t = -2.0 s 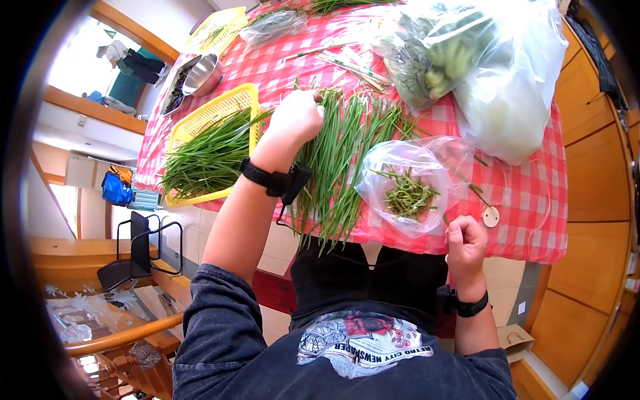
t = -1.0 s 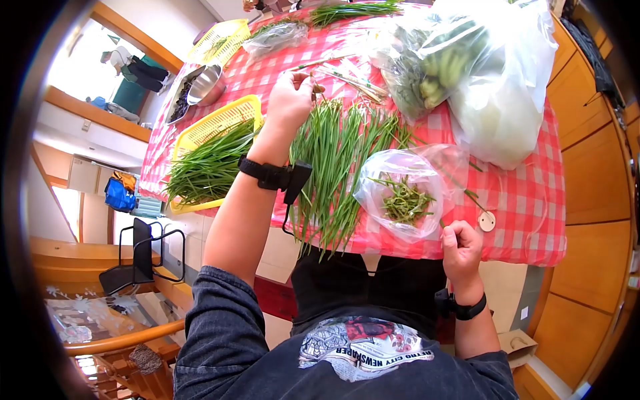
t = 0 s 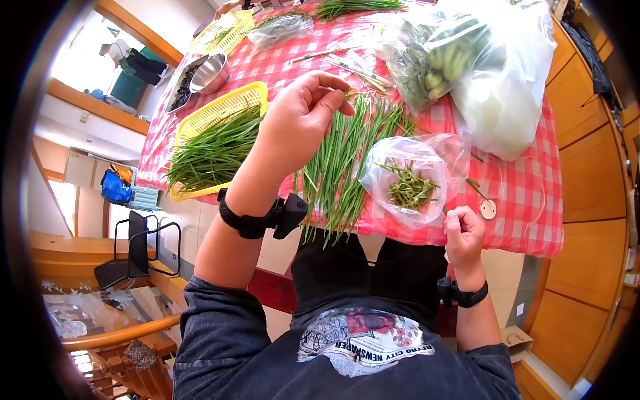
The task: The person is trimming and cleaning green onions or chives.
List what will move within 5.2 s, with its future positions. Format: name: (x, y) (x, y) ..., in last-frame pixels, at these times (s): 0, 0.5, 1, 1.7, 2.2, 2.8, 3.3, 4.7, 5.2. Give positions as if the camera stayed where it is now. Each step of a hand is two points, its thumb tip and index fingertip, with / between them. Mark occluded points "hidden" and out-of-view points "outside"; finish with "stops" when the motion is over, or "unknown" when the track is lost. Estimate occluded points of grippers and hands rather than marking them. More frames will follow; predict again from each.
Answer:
small bunch of chive stalks: (349, 95) (375, 141) (401, 181) (398, 192) (390, 191) (394, 197) (389, 200) (393, 202) (387, 202)
left hand: (341, 91)/(346, 88) (364, 134)/(368, 122) (399, 183)/(400, 173) (389, 191)/(384, 188) (383, 191)/(379, 186) (385, 197)/(383, 191) (379, 202)/(376, 196) (384, 206)/(381, 198) (379, 204)/(374, 199)
right hand: (448, 210)/(448, 221) (446, 204)/(445, 200) (406, 192)/(405, 180) (409, 190)/(407, 189) (419, 187)/(416, 188) (396, 199)/(397, 195) (412, 191)/(411, 193) (415, 192)/(414, 192) (437, 184)/(430, 200)

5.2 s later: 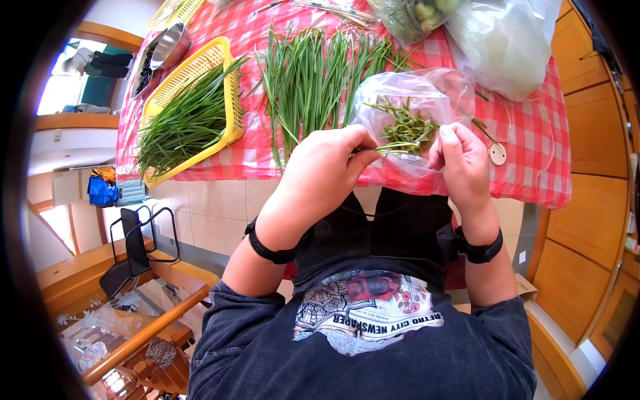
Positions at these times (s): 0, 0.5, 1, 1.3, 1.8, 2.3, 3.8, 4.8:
small bunch of chive stalks: (385, 148) (390, 149) (389, 153) (386, 148) (386, 153) (386, 153) (378, 148) (370, 148)
left hand: (375, 152)/(369, 146) (378, 152)/(374, 144) (376, 155)/(371, 148) (374, 151)/(368, 146) (379, 155)/(373, 148) (373, 156)/(368, 149) (371, 149)/(368, 140) (356, 153)/(352, 146)
right hand: (443, 124)/(436, 144) (421, 139)/(416, 124) (408, 149)/(410, 145) (425, 139)/(423, 140) (402, 153)/(401, 146) (411, 152)/(408, 148) (394, 166)/(388, 163) (410, 143)/(401, 136)

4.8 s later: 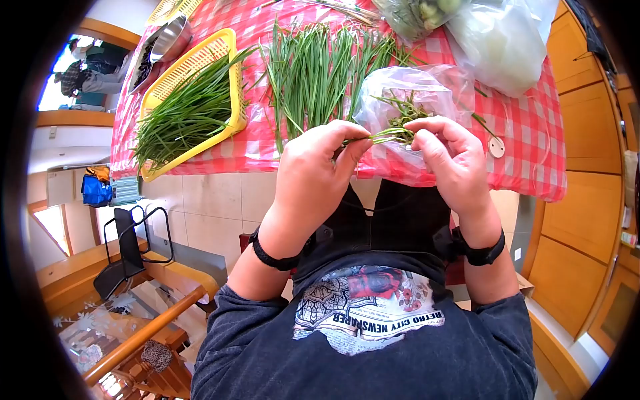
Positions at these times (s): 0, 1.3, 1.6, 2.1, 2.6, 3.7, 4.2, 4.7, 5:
small bunch of chive stalks: (380, 136) (383, 144) (386, 146) (384, 154) (388, 155) stops
left hand: (367, 140)/(363, 133) (371, 145)/(369, 136) (374, 147)/(372, 138) (376, 152)/(376, 136) (378, 156)/(377, 148) (373, 156)/(374, 149) (375, 157)/(375, 150) (380, 160)/(377, 152) (385, 163)/(381, 155)
right hand: (419, 131)/(409, 125) (415, 130)/(410, 125) (396, 148)/(397, 133) (392, 149)/(390, 146) (398, 152)/(399, 151) (426, 143)/(421, 146) (405, 156)/(399, 148) (408, 147)/(401, 143) (407, 148)/(402, 142)

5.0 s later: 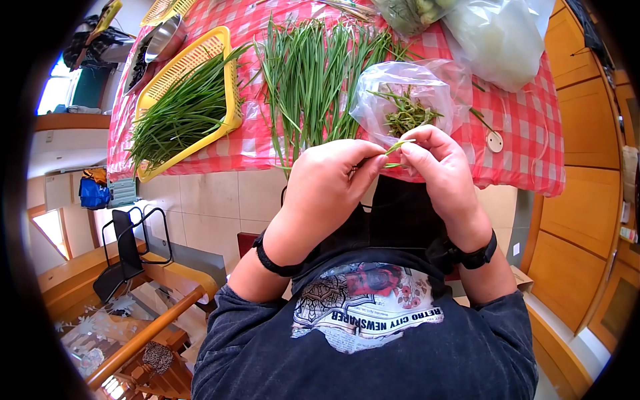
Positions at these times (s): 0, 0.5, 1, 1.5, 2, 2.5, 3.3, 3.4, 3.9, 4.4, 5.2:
left hand: (382, 159)/(379, 151) (380, 152)/(375, 146) (378, 150)/(373, 145) (378, 151)/(373, 145) (379, 153)/(375, 147) (385, 159)/(380, 150) (370, 141)/(366, 141) (369, 141)/(365, 141) (372, 143)/(367, 142) (377, 149)/(371, 145) (387, 163)/(382, 155)
right hand: (405, 143)/(399, 137) (404, 146)/(398, 144) (410, 137)/(400, 133) (403, 144)/(398, 137) (405, 142)/(398, 136) (407, 140)/(401, 135) (402, 141)/(397, 141) (413, 134)/(405, 142) (414, 131)/(403, 125) (399, 141)/(394, 136) (403, 146)/(402, 145)

